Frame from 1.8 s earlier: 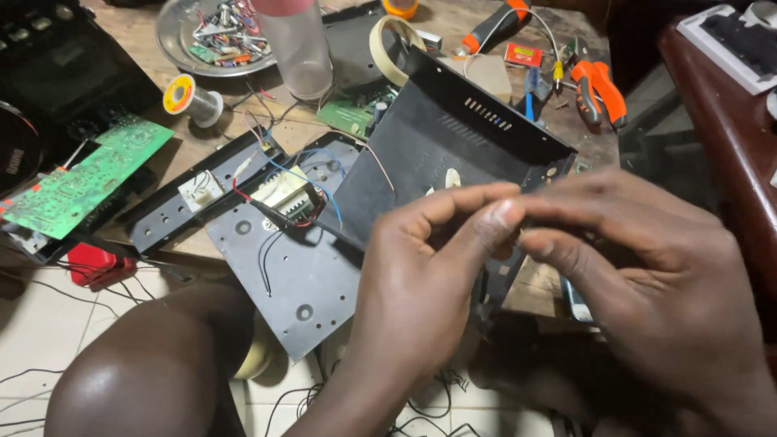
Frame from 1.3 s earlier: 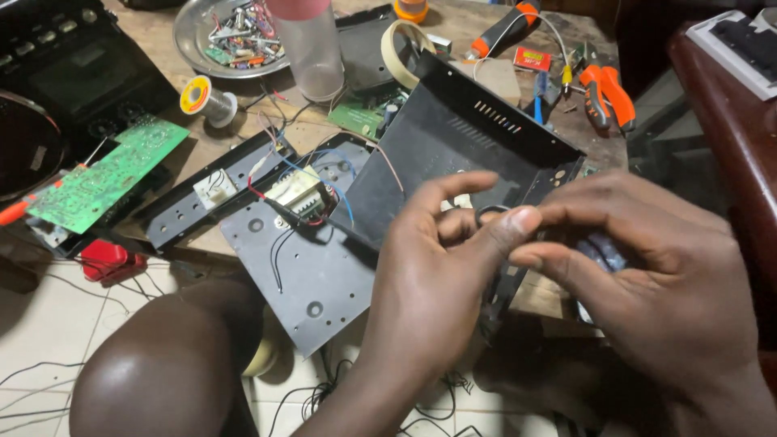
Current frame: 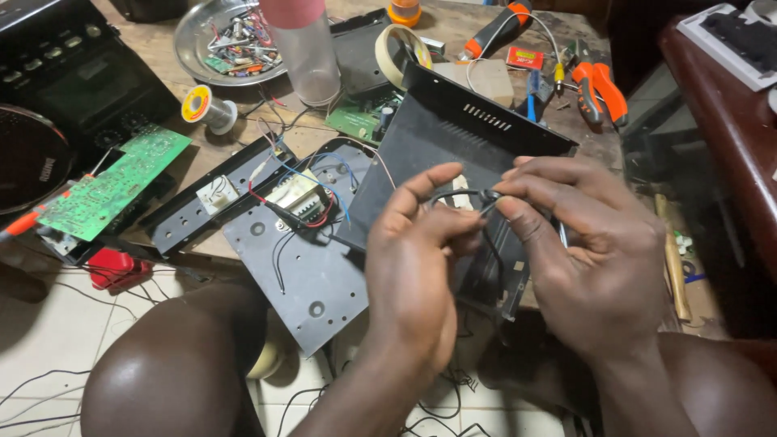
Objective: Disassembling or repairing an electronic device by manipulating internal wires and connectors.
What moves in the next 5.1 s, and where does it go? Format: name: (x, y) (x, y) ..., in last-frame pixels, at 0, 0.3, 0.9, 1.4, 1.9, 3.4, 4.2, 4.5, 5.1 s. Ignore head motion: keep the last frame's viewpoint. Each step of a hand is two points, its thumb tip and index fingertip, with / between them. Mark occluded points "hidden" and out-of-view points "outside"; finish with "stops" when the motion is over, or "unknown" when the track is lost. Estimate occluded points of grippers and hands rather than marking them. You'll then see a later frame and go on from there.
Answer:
black power cable: (483, 197) (498, 228) (490, 195) (494, 194) (503, 199) (498, 203) (487, 200) (486, 207) (481, 197)
left hand: (461, 220)/(460, 170) (457, 242)/(492, 200) (495, 239)/(486, 206) (473, 221)/(483, 184) (494, 215)/(497, 205) (484, 204)/(489, 193) (474, 210)/(478, 192) (470, 203)/(463, 200) (427, 176)/(455, 184)
right hand: (508, 211)/(506, 186) (529, 199)/(521, 183) (497, 208)/(505, 200) (521, 217)/(521, 196) (527, 218)/(516, 198) (508, 213)/(506, 192) (490, 212)/(485, 197) (496, 213)/(499, 185) (525, 197)/(522, 175)

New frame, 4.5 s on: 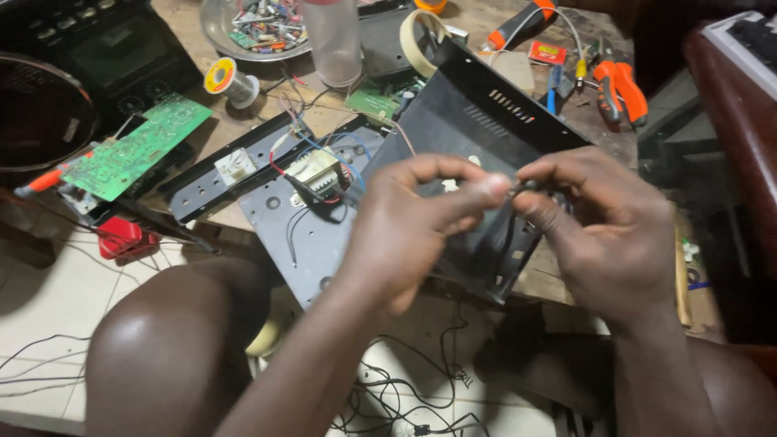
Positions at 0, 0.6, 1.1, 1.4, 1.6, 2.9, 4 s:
black metal device casing with vent slots: (477, 146) (477, 146) (477, 146) (477, 146) (477, 146) (467, 181) (455, 166)
black power cable: (512, 194) (509, 183) (483, 212) (484, 199) (480, 199) (541, 274) (497, 353)
left hand: (499, 188)/(489, 186) (464, 153)/(489, 165) (460, 213)/(457, 196) (463, 230)/(466, 181) (450, 218)/(458, 206) (494, 319)/(478, 219) (478, 274)/(452, 253)
right hand: (521, 202)/(526, 174) (550, 189)/(549, 166) (509, 200)/(515, 189) (506, 210)/(513, 179) (506, 211)/(515, 186) (559, 266)/(551, 267) outside

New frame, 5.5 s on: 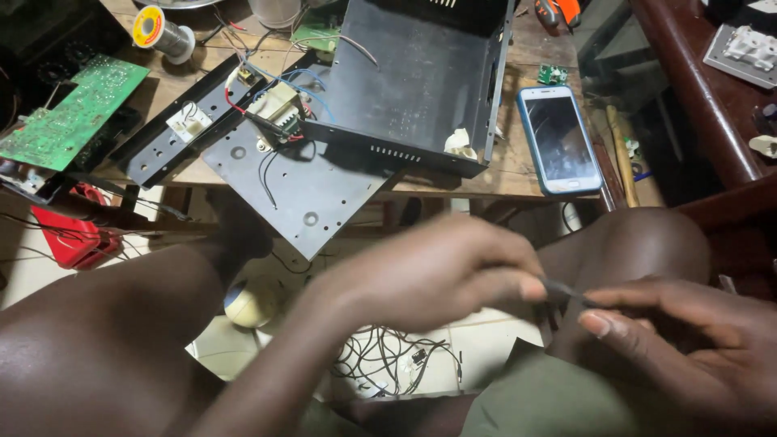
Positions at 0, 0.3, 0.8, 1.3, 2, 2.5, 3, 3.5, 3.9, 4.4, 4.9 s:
black power cable: (565, 291) (554, 184) (544, 243) (505, 255) (487, 278) (528, 332) (610, 190) (537, 223) (514, 224) (516, 193) (559, 186)
left hand: (528, 288)/(532, 297) (338, 89)/(356, 112) (472, 201)/(470, 233) (398, 263)/(368, 287) (502, 195)/(535, 185) (425, 290)/(429, 279) (625, 286)/(595, 284) (523, 207)/(539, 199) (505, 222)/(506, 218) (522, 180)/(501, 168) (561, 186)/(551, 155)
right hand: (600, 338)/(592, 314) (659, 319)/(656, 303) (569, 315)/(560, 270) (605, 268)/(609, 269) (484, 334)/(483, 293) unknown

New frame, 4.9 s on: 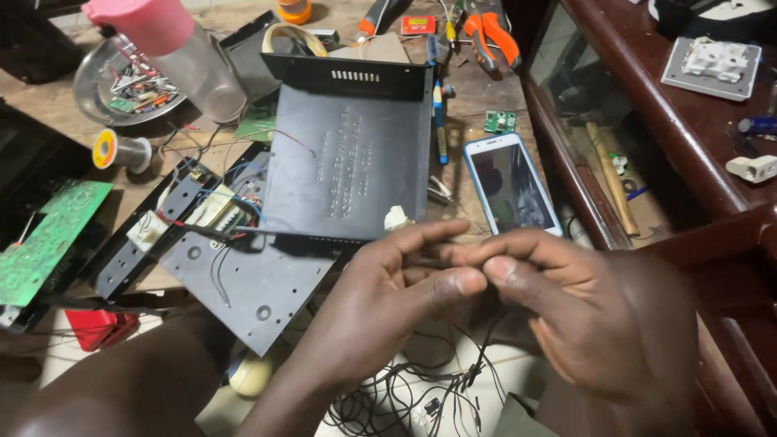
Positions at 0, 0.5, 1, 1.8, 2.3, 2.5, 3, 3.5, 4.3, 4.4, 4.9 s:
black power cable: (483, 269) (477, 293) (452, 263) (446, 237) (452, 238) (448, 232) (442, 230) (449, 228) (450, 220) (448, 222) (447, 234)
left hand: (470, 285)/(471, 236) (465, 290)/(477, 251) (440, 261)/(432, 266) (409, 232)/(420, 215) (419, 236)/(410, 228) (412, 241)/(398, 244) (414, 238)/(405, 235) (407, 236)/(407, 234) (394, 187)/(372, 205) (383, 211)/(360, 228) (374, 241)/(372, 233)
right hand: (507, 271)/(474, 261) (495, 295)/(475, 281) (462, 277)/(459, 264) (455, 240)/(447, 232) (460, 251)/(451, 235) (461, 246)/(454, 230) (453, 242)/(451, 224) (459, 239)/(459, 223) (459, 237)/(449, 214) (458, 238)/(448, 215) (453, 237)/(443, 218)

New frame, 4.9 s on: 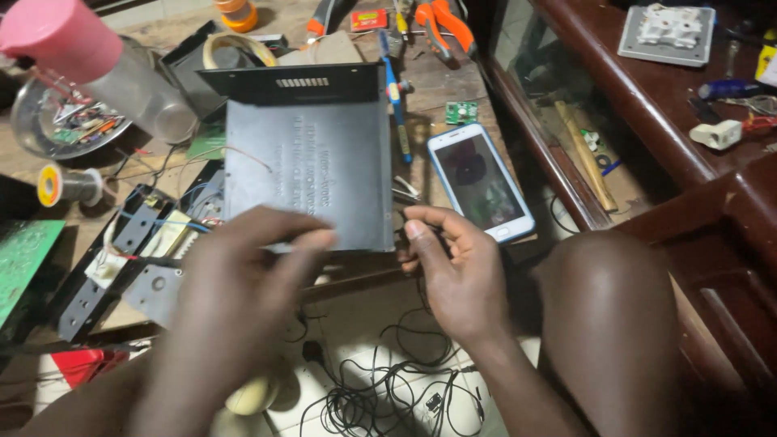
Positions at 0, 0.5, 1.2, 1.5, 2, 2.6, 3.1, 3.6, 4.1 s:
black metal device casing with vent slots: (306, 164) (292, 165) (290, 160) (286, 159) (266, 161) (266, 161) (266, 161) (281, 160) (311, 153)
black power cable: (407, 231) (399, 234) (400, 228) (415, 217) (411, 230) (390, 245) (395, 227) (432, 239) (425, 232)
left hand: (322, 247)/(322, 239) (361, 244)/(373, 242) (348, 233)/(375, 226) (354, 236)/(368, 220) (383, 256)/(391, 233) (363, 241)/(370, 251) (342, 229)/(355, 219) (376, 234)/(358, 204) (371, 230)/(367, 200)
right hand: (412, 233)/(402, 214) (405, 232)/(398, 229) (408, 228)/(396, 219) (426, 226)/(421, 206) (434, 233)/(428, 213) (403, 259)/(398, 227) (403, 247)/(398, 228) (410, 240)/(404, 225) (411, 239)/(407, 226)

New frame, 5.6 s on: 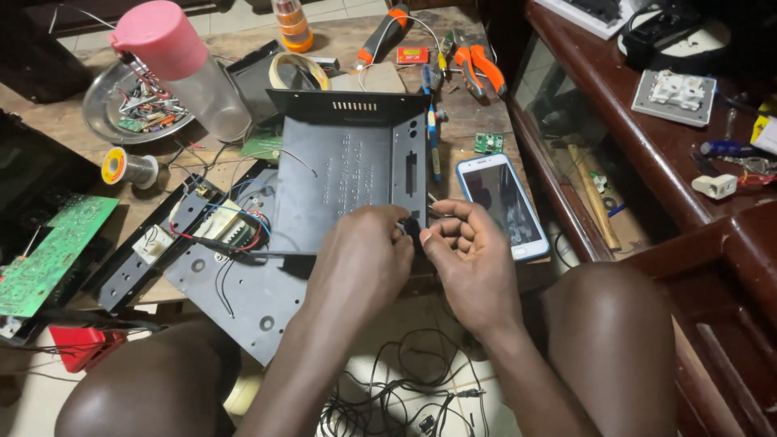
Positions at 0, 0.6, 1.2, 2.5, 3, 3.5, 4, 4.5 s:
black power cable: (415, 228) (415, 224) (406, 226) (502, 209) (516, 208) (495, 212) (472, 216) (488, 214)
left hand: (400, 243)/(406, 223) (398, 232)/(408, 229) (382, 236)/(411, 212) (383, 235)/(422, 222) (370, 237)/(381, 220) (221, 270)/(228, 253) (174, 302)/(203, 303) (156, 312)/(201, 340)
right hand: (425, 237)/(434, 209) (413, 242)/(402, 212) (419, 237)/(413, 232) (636, 191)/(641, 230) (636, 214)/(629, 173) unknown

